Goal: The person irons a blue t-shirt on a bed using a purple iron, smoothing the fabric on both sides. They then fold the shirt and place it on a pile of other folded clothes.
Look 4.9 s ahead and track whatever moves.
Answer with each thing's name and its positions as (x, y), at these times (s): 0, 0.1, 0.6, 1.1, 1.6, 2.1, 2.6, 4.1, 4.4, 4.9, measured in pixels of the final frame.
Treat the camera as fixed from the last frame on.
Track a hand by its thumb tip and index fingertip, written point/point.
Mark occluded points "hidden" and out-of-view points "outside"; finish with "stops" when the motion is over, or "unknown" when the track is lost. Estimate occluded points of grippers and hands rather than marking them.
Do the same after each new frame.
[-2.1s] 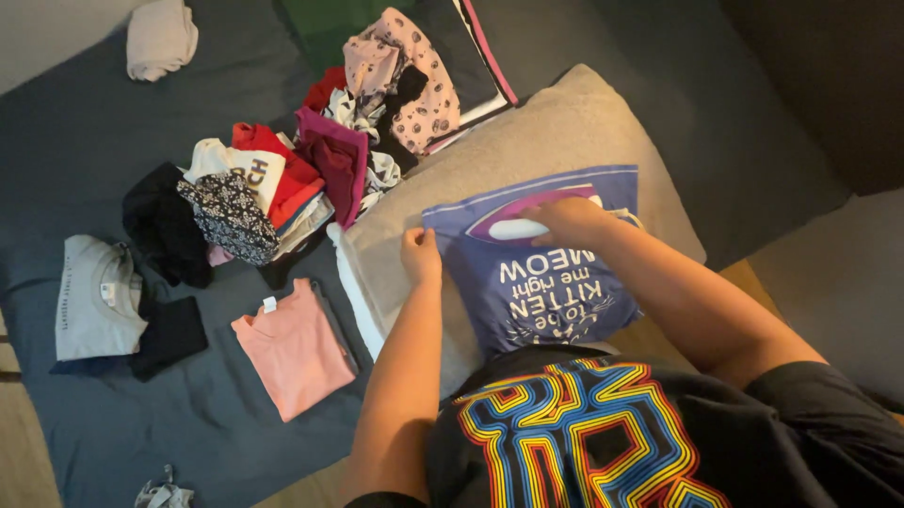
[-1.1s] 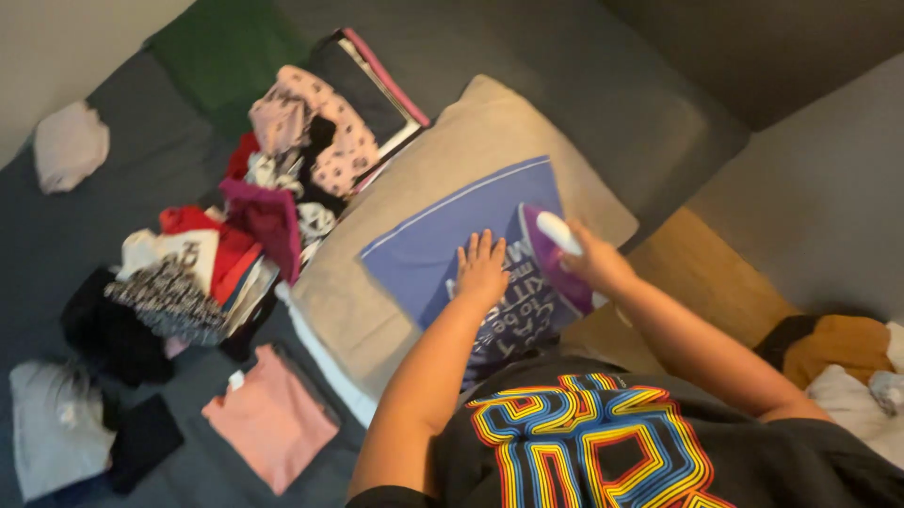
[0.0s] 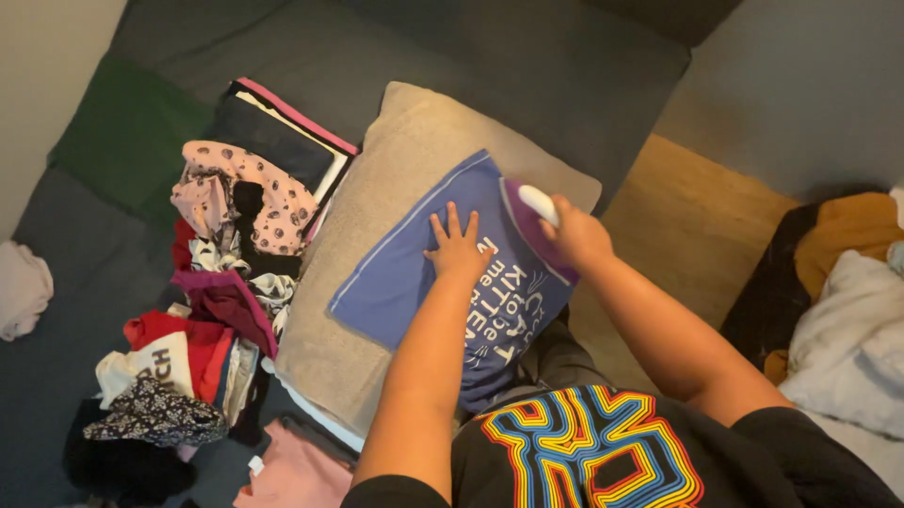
purple and white iron: (540, 226) (540, 232) (521, 232) (528, 217) (527, 222) (534, 211) (519, 217) (632, 201) (641, 183) (634, 119)
left hand: (490, 250)/(473, 216) (488, 253)/(471, 217) (490, 267)/(476, 226) (493, 268)/(470, 223) (490, 269)/(468, 225) (491, 266)/(466, 224) (489, 266)/(467, 223) (526, 259)/(520, 219) (591, 263)/(596, 230) (576, 246)/(573, 226)
right hand: (543, 227)/(553, 206) (552, 232)/(562, 212) (543, 255)/(556, 240) (540, 255)/(548, 234) (536, 253)/(547, 236) (548, 242)/(560, 228) (541, 254)/(550, 235) (623, 246)/(633, 225) (631, 229)/(637, 202) (582, 180)/(599, 165)

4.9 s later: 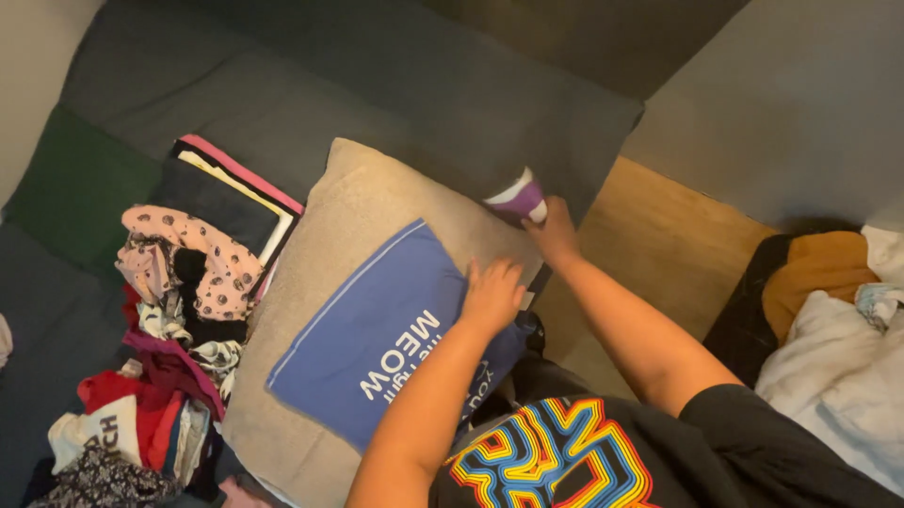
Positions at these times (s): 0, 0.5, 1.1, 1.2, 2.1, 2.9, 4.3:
blue t-shirt: (395, 339) (401, 339) (432, 372) (418, 374) (361, 300) (359, 259) (343, 284)
purple and white iron: (520, 200) (514, 200) (514, 200) (514, 200) (514, 200) (514, 200) (442, 205)
left hand: (520, 289)/(518, 268) (486, 299)/(483, 291) (395, 305)/(387, 297) (342, 306)/(333, 298) (224, 314)/(226, 295) (434, 361)/(419, 337) (433, 291)/(393, 265)
right hand: (526, 222)/(543, 205) (540, 241)/(557, 214) (533, 266)/(523, 245) (520, 256)/(513, 226) (473, 124)/(446, 93) (556, 249)/(554, 230) (461, 201)/(479, 186)

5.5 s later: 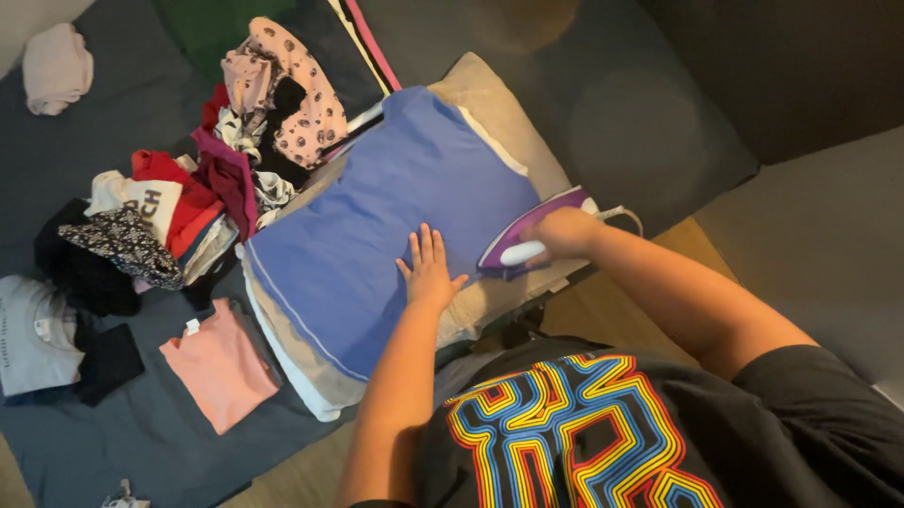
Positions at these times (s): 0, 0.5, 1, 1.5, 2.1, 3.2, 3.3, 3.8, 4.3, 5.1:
blue t-shirt: (395, 223) (395, 223) (413, 212) (415, 222) (420, 218) stops
purple and white iron: (534, 234) (473, 216) (450, 222) (443, 222) (418, 243) (387, 262) (389, 256) (425, 270) (413, 294) (410, 302)
left hand: (463, 278)/(435, 235) (429, 310)/(441, 277) (337, 288)/(318, 298) (338, 301)/(334, 305) (343, 313)/(337, 317) (378, 325)/(367, 323) (397, 332)/(386, 330) (405, 357)/(400, 344) (383, 342)/(383, 345) (378, 339)/(378, 338)
right hand: (531, 266)/(531, 244) (472, 232)/(477, 205) (443, 228)/(446, 196) (437, 230)/(441, 202) (427, 250)/(424, 225) (399, 275)/(384, 258) (407, 264)/(391, 248) (447, 281)/(427, 271) (433, 317)/(416, 300) (430, 313)/(417, 296)

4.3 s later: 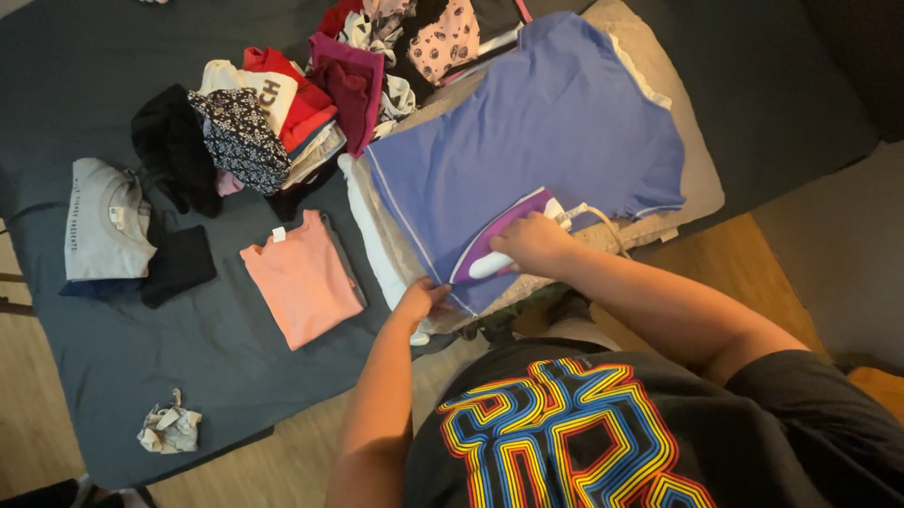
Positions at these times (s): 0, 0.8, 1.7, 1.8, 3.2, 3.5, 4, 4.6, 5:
purple and white iron: (503, 240) (499, 247) (455, 264) (459, 264) (566, 213) (568, 204) (623, 187) (653, 176) (642, 192)
left hand: (453, 287)/(450, 291) (450, 284)/(445, 284) (414, 248)/(418, 250) (416, 251)/(418, 250) (502, 252)/(493, 229) (511, 259)/(500, 229) (559, 233)/(563, 214) (584, 248)/(579, 251) (573, 258)/(574, 255)
right hand: (518, 265)/(504, 247) (517, 261)/(505, 243) (445, 264)/(461, 243) (449, 262)/(465, 242) (576, 243)/(560, 226) (583, 231)/(563, 213) (633, 205)/(615, 181) (668, 204)/(651, 184) (655, 222)/(633, 203)

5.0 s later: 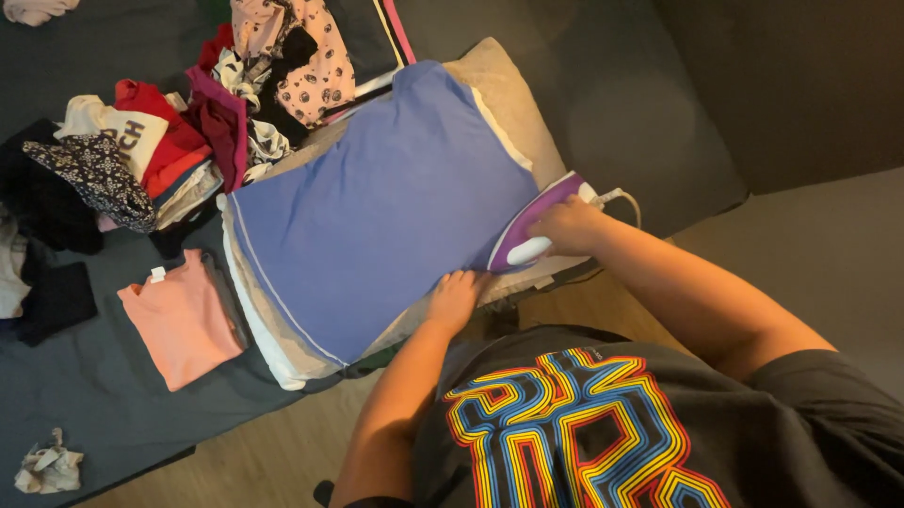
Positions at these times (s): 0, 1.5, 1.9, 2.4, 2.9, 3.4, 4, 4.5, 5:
blue t-shirt: (381, 209) (381, 209) (381, 209) (381, 209) (381, 209) (381, 209) (381, 209) (381, 209) (415, 194)
purple and white iron: (537, 227) (506, 178) (508, 168) (505, 169) (507, 177) (505, 173) (508, 179) (516, 178) (466, 173)
left hand: (477, 290)/(479, 287) (457, 242)/(460, 205) (460, 248)/(446, 199) (456, 247)/(443, 200) (455, 246)/(442, 198) (454, 243)/(442, 196) (452, 244)/(441, 196) (451, 241)/(439, 193) (399, 146)/(385, 150)
right hand: (549, 256)/(529, 237) (507, 181)/(494, 147) (508, 164)/(503, 131) (505, 161)/(502, 130) (507, 167)/(505, 137) (508, 169)/(501, 136) (516, 172)/(506, 140) (520, 177)/(514, 139) (480, 187)/(455, 157)

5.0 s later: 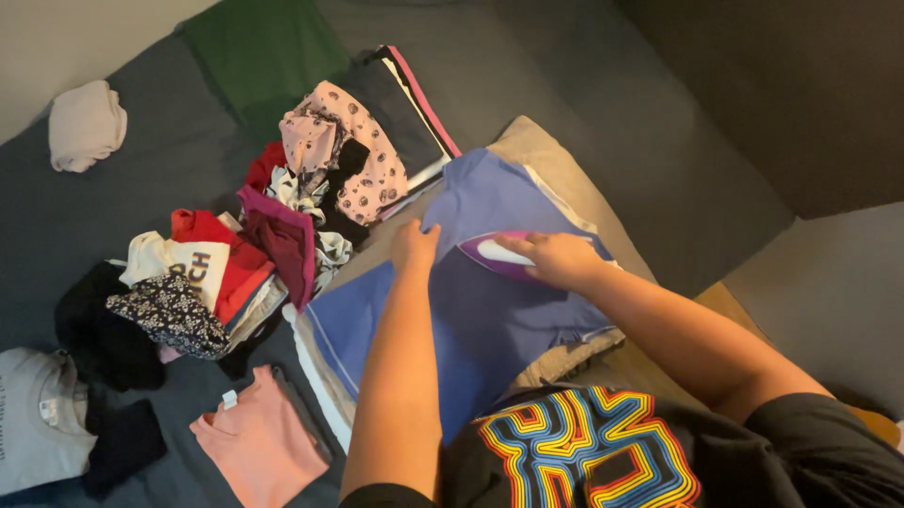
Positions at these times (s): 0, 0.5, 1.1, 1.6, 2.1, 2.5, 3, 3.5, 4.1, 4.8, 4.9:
blue t-shirt: (466, 282) (465, 295) (462, 306) (472, 315) (472, 315) (472, 315) (472, 315) (468, 276) (456, 286) (464, 300) (464, 305)
purple and white iron: (516, 257) (505, 229) (478, 276) (469, 272) (473, 280) (499, 320) (454, 322) (423, 289) (379, 312) (381, 338) (387, 347)
left hand: (435, 225)/(420, 229) (429, 235)/(425, 240) (386, 265)/(384, 267) (429, 285)/(420, 270) (459, 318)/(441, 289) (439, 338)/(417, 313) (368, 287)/(349, 273) (369, 266)/(369, 269) (344, 304)/(338, 306) (354, 335)/(333, 335) (360, 346)/(333, 341)
right hand: (532, 269)/(502, 242) (507, 229)/(492, 199) (496, 273)/(464, 249) (467, 271)/(442, 242) (467, 277)/(450, 245) (480, 312)/(473, 267) (449, 323)/(458, 278) (405, 274)/(419, 241) (360, 304)/(363, 272) (361, 335)/(356, 300) (365, 342)/(359, 306)

